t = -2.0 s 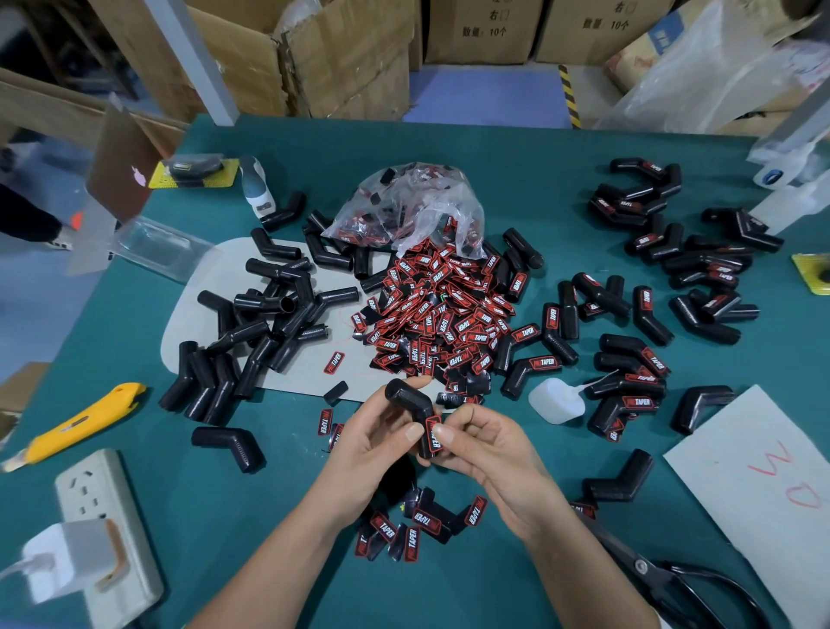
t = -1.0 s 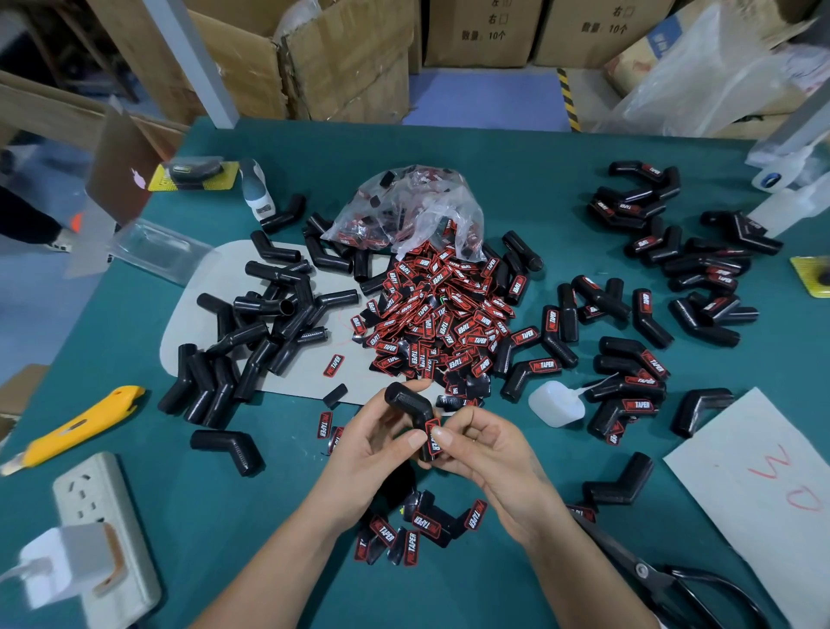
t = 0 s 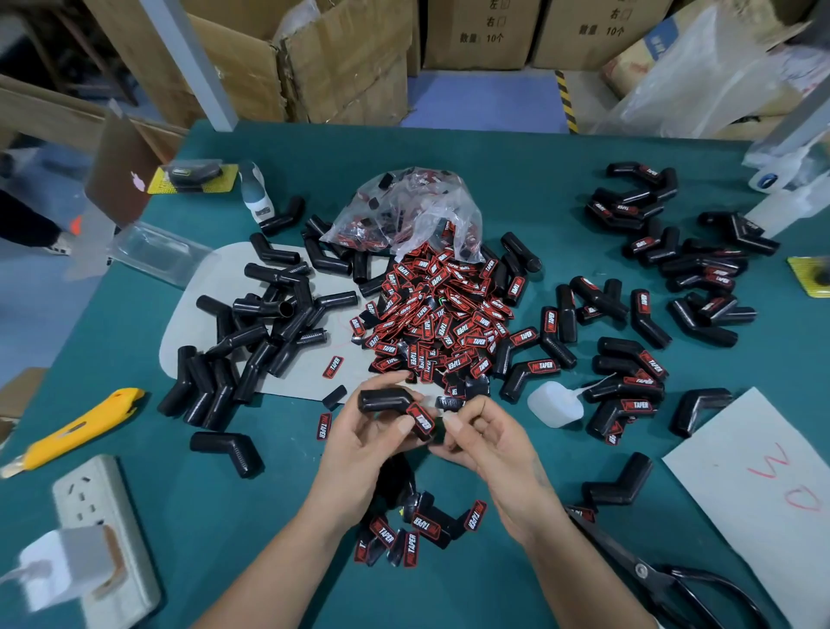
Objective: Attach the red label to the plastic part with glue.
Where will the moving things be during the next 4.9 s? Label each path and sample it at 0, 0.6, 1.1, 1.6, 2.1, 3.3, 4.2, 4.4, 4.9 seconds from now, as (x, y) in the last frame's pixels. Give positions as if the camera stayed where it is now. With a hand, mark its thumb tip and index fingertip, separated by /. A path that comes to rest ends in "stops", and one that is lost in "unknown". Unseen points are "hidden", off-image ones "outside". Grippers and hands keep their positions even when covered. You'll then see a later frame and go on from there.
left hand: (412, 408)/(403, 371) (421, 420)/(408, 395) (424, 416)/(411, 395) (421, 418)/(412, 396) (422, 419)/(412, 399) (421, 422)/(420, 400) stops
right hand: (442, 418)/(449, 434) (430, 429)/(434, 427) (429, 432)/(436, 426) (429, 428)/(430, 425) (429, 431)/(429, 425) (435, 432)/(438, 429) (431, 428)/(431, 430) (433, 431)/(430, 428) (437, 424)/(434, 432)

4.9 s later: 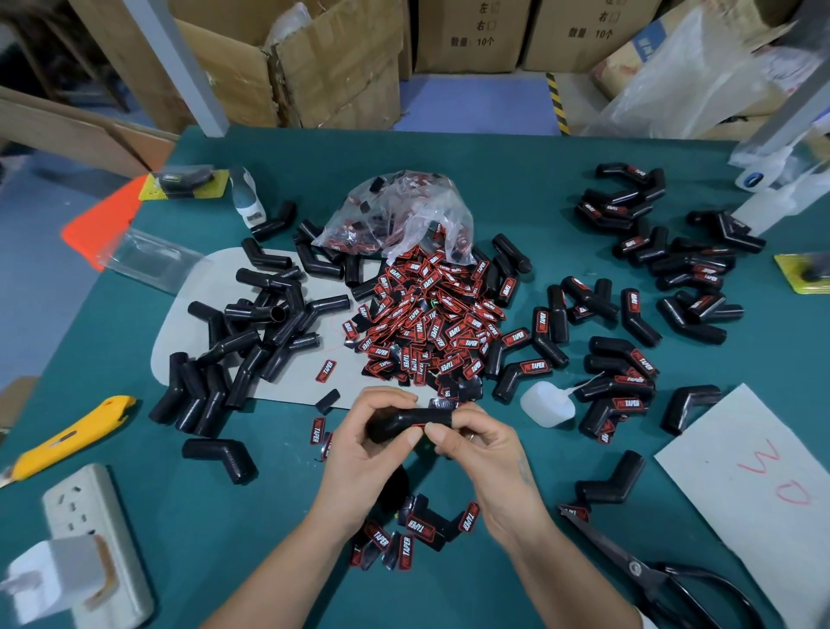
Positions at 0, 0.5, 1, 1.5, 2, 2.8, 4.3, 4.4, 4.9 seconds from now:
left hand: (418, 426)/(411, 405) (410, 423)/(417, 413) (408, 421)/(411, 412) (409, 423)/(415, 412) (412, 424)/(421, 412) (411, 425)/(418, 414) stops
right hand: (429, 426)/(427, 434) (430, 423)/(418, 427) (447, 419)/(446, 408) (435, 422)/(429, 415) (431, 426)/(430, 414) (433, 427)/(436, 406) stops

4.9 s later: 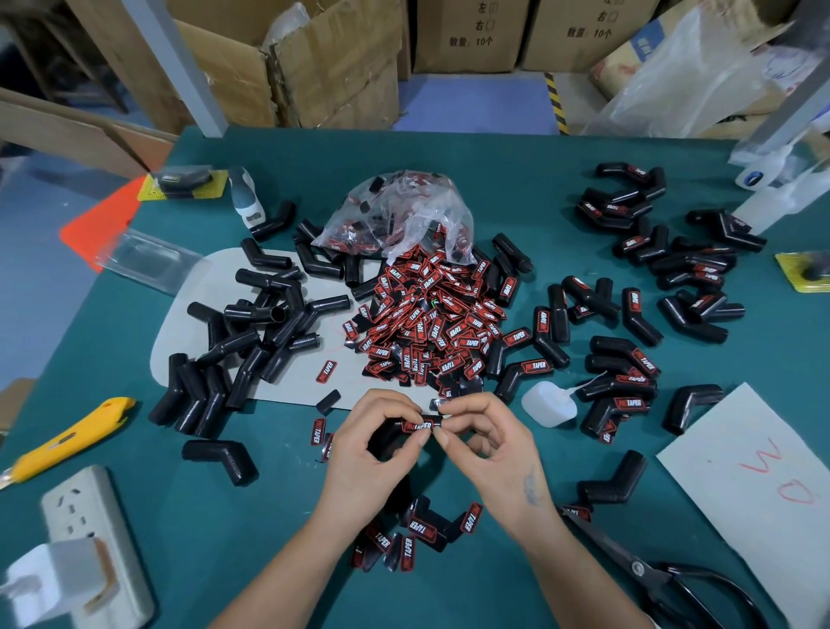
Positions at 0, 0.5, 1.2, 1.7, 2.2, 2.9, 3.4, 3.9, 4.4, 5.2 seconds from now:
right hand: (435, 432)/(443, 410) (435, 436)/(444, 416) (436, 437)/(444, 412) (436, 436)/(445, 411) (430, 432)/(431, 415) (438, 427)/(440, 416) (438, 426)/(432, 399) (442, 426)/(432, 382) (443, 424)/(442, 376) (441, 422)/(438, 374)

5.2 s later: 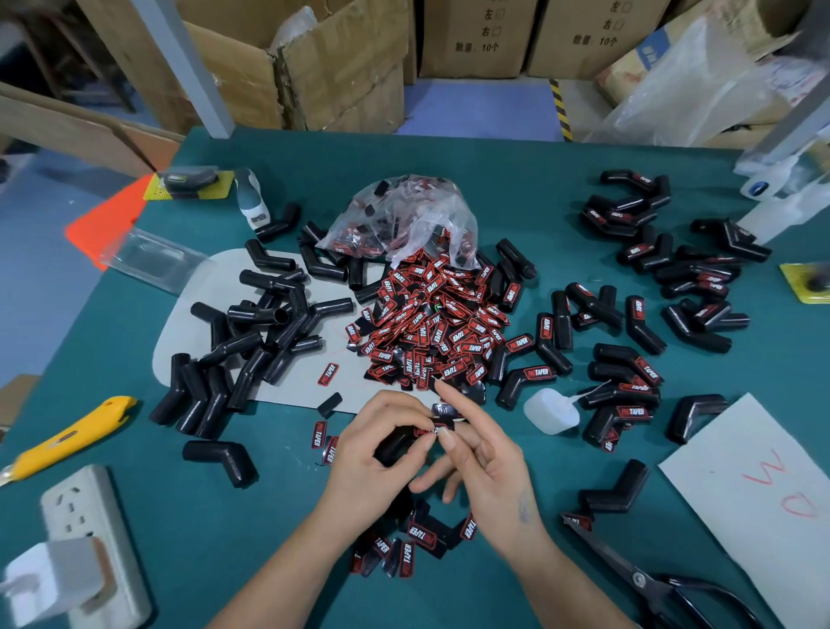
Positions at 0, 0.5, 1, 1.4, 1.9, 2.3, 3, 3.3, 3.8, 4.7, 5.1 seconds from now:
left hand: (428, 430)/(432, 423) (426, 429)/(436, 419) (427, 435)/(431, 429) (426, 438)/(429, 435) (422, 437)/(428, 433) (418, 439)/(428, 429) (418, 439)/(436, 427) (412, 439)/(436, 427) (409, 439)/(434, 423) (421, 446)/(419, 388) (423, 442)/(425, 395)
right hand: (443, 427)/(441, 379) (442, 432)/(438, 378) (447, 436)/(435, 382) (446, 437)/(435, 384) (442, 440)/(435, 383) (445, 441)/(439, 381) (435, 447)/(438, 384) (438, 445)/(439, 386) (441, 444)/(441, 385) (433, 444)/(452, 383) (433, 441)/(452, 379)

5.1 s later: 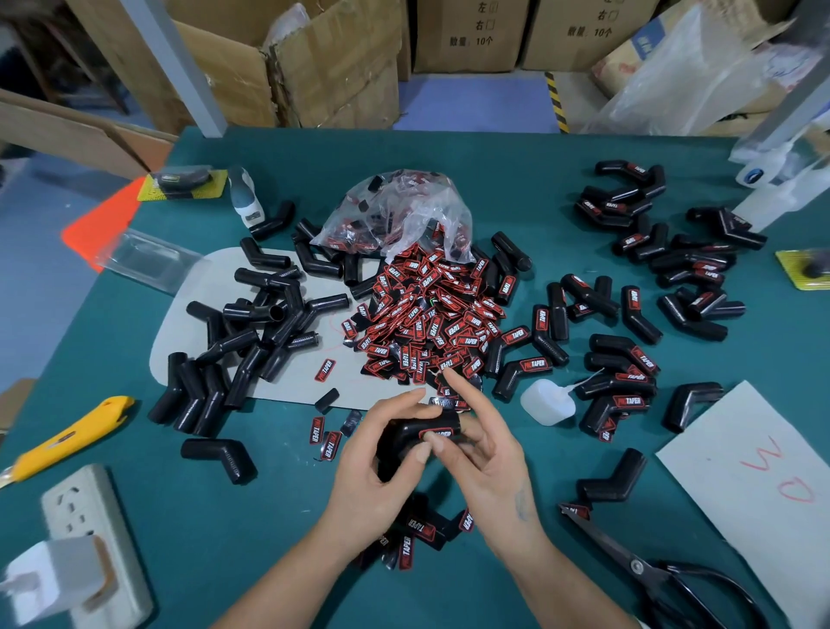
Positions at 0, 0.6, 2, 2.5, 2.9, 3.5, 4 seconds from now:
black plastic elbow with red label: (415, 429) (408, 427) (409, 425) (405, 423) (401, 431) (403, 442) (413, 438)
left hand: (419, 435)/(420, 388) (412, 426)/(419, 401) (408, 424)/(414, 414) (408, 424)/(424, 406) (419, 428)/(427, 416) (428, 432)/(429, 435) (434, 433)/(433, 428)
right hand: (429, 433)/(447, 372) (437, 426)/(449, 370) (446, 428)/(443, 376) (452, 421)/(447, 373) (446, 424)/(441, 378) (442, 430)/(434, 375) (448, 432)/(436, 384)

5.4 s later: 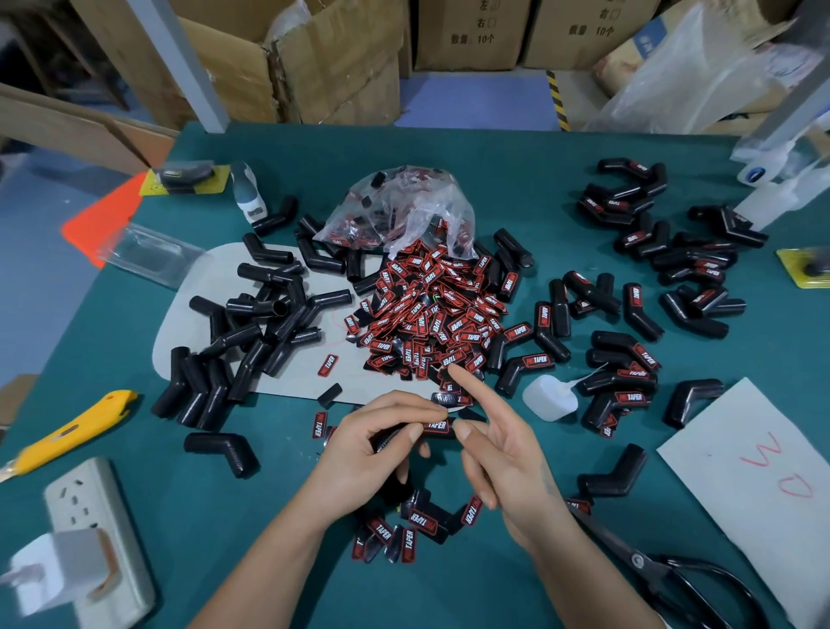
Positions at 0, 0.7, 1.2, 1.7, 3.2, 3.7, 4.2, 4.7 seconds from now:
black plastic elbow with red label: (410, 429) (407, 429) (406, 418) (418, 426) (412, 424) (414, 425) (415, 421) (408, 412)
left hand: (417, 421)/(441, 411) (409, 420)/(436, 408) (413, 422)/(414, 391) (416, 432)/(417, 390) (411, 421)/(415, 392) (419, 424)/(424, 395) (417, 421)/(428, 399) (413, 421)/(414, 393)
right hand: (459, 421)/(453, 367) (456, 423)/(453, 369) (461, 419)/(458, 366) (428, 435)/(449, 374) (441, 423)/(448, 369) (449, 421)/(455, 370) (454, 413)/(456, 367) (446, 422)/(451, 383)

